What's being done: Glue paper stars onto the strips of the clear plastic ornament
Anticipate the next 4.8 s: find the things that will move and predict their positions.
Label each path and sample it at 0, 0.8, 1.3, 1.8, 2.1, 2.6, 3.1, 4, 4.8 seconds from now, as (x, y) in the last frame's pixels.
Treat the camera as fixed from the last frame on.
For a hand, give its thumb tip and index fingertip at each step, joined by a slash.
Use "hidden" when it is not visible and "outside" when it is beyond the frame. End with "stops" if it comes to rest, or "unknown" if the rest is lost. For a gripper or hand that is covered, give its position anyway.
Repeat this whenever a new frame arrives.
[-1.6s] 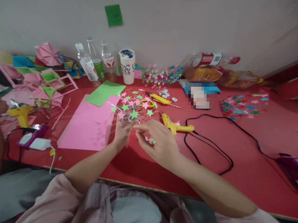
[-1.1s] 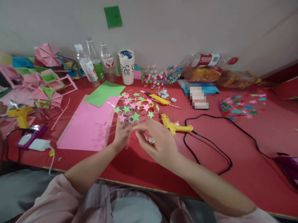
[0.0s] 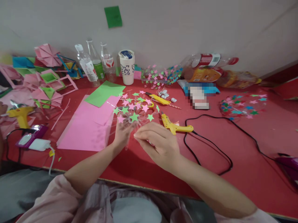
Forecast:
left hand: (138, 122)/(129, 116) (136, 121)/(128, 116) (136, 123)/(128, 116) (133, 122)/(128, 120) (136, 122)/(130, 119) (139, 122)/(133, 117) (138, 122)/(130, 115) (120, 132)/(113, 111) (136, 132)/(136, 135)
right hand: (139, 136)/(135, 140) (141, 130)/(142, 130) (140, 128)/(138, 132) (143, 132)/(142, 132) (165, 108)/(161, 105) (143, 121)/(142, 120) (143, 115)/(141, 117) (142, 119)/(141, 117) (165, 127)/(163, 127)

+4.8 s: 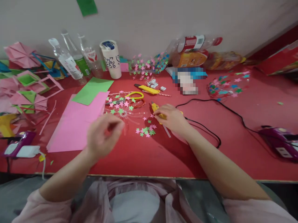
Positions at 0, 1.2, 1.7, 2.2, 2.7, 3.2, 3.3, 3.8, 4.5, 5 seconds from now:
yellow hot glue gun: (160, 114) (160, 114) (160, 114) (160, 114) (177, 110) (158, 132) (157, 135) (165, 129) (159, 135) (158, 135)
small pink paper star: hidden (146, 134) (142, 134) (138, 135) (143, 135) (145, 135) (145, 137) (139, 132) (129, 121) (129, 121)
left hand: (121, 122)/(122, 125) (143, 136)/(140, 134) (140, 135)/(138, 138) (137, 132)/(134, 137) (140, 134)/(138, 138) (140, 137)/(142, 138) (142, 138)/(144, 140) (135, 133)/(135, 137) (125, 124)/(127, 127) (126, 124)/(127, 126)
right hand: (156, 115)/(154, 116) (148, 128)/(145, 132) (143, 135)/(143, 139) (170, 117)/(164, 110) (163, 115)/(168, 113) (150, 133)/(149, 133) (151, 137)/(149, 136) (150, 135)/(150, 130) (149, 139)/(157, 141) (149, 138)/(157, 142)

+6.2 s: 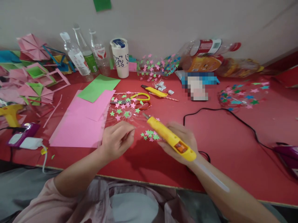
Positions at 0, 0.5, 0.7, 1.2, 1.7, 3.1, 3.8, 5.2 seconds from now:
yellow hot glue gun: (170, 138) (168, 116) stops
small pink paper star: (136, 128) (141, 130) (143, 134) (141, 136) (134, 123) (134, 122) stops
left hand: (131, 130)/(134, 132) (137, 130)/(137, 133) (140, 132)/(139, 135) (140, 135)/(138, 139) (130, 126)/(131, 119) (130, 124)/(133, 123) (131, 124)/(133, 124) (131, 120)/(130, 123)
right hand: (156, 139)/(165, 140) (173, 122)/(171, 116) (168, 119)/(166, 114) (147, 136)/(143, 139) (140, 121)/(139, 124) (137, 120)/(136, 123) (136, 120)/(136, 124) (136, 121)/(134, 123)

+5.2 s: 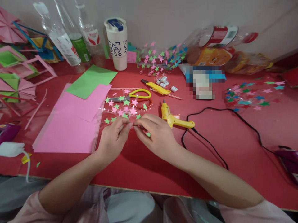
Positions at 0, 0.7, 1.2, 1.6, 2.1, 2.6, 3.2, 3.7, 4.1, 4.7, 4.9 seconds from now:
left hand: (130, 124)/(129, 127) (130, 123)/(129, 127) (130, 124)/(129, 128) (129, 124)/(130, 127) (128, 125)/(130, 122) (116, 122)/(116, 121) (115, 115)/(116, 111) (117, 116)/(118, 112) (118, 117)/(118, 113) (97, 100)/(106, 93) (100, 100)/(108, 96)
right hand: (136, 126)/(133, 128) (136, 126)/(135, 129) (136, 125)/(135, 129) (136, 125)/(136, 130) (137, 125)/(137, 131) (139, 122)/(136, 125) (132, 126)/(131, 122) (132, 125)/(130, 125) (134, 125)/(131, 120) (138, 137)/(135, 134) (137, 142)/(140, 140)

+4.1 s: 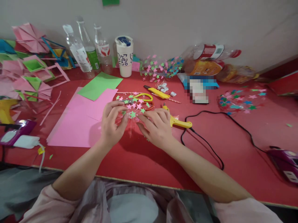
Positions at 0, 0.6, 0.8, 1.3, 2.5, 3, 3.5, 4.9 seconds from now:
left hand: (127, 113)/(128, 111) (109, 100)/(116, 95) (112, 100)/(118, 97) (115, 102)/(118, 101) (116, 104)/(116, 104) (110, 105)/(110, 104) (113, 106)/(114, 107) (129, 123)/(132, 124)
right hand: (140, 122)/(137, 117) (144, 131)/(141, 130) (143, 136)/(144, 135) (181, 129)/(177, 128) (146, 124)/(144, 123) (144, 129)/(140, 130) (153, 116)/(149, 117) (159, 127)/(158, 129)

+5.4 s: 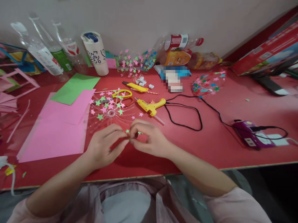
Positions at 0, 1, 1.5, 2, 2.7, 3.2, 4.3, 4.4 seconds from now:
yellow hot glue gun: (150, 107) (147, 107) (143, 141) (141, 140) (148, 134) (143, 136) stops
small green paper star: (129, 139) (119, 132) (129, 138) (130, 138) (109, 118) (113, 121) stops
left hand: (123, 139)/(127, 138) (114, 132)/(116, 135) (124, 138)/(127, 141) (128, 137)/(129, 139) (105, 120)/(108, 121) (110, 123)/(112, 126) stops
right hand: (133, 137)/(134, 140) (155, 108)/(149, 104) (137, 142)/(141, 136) (134, 142)/(139, 137) (136, 142)/(140, 137) (132, 140)/(142, 140) stops

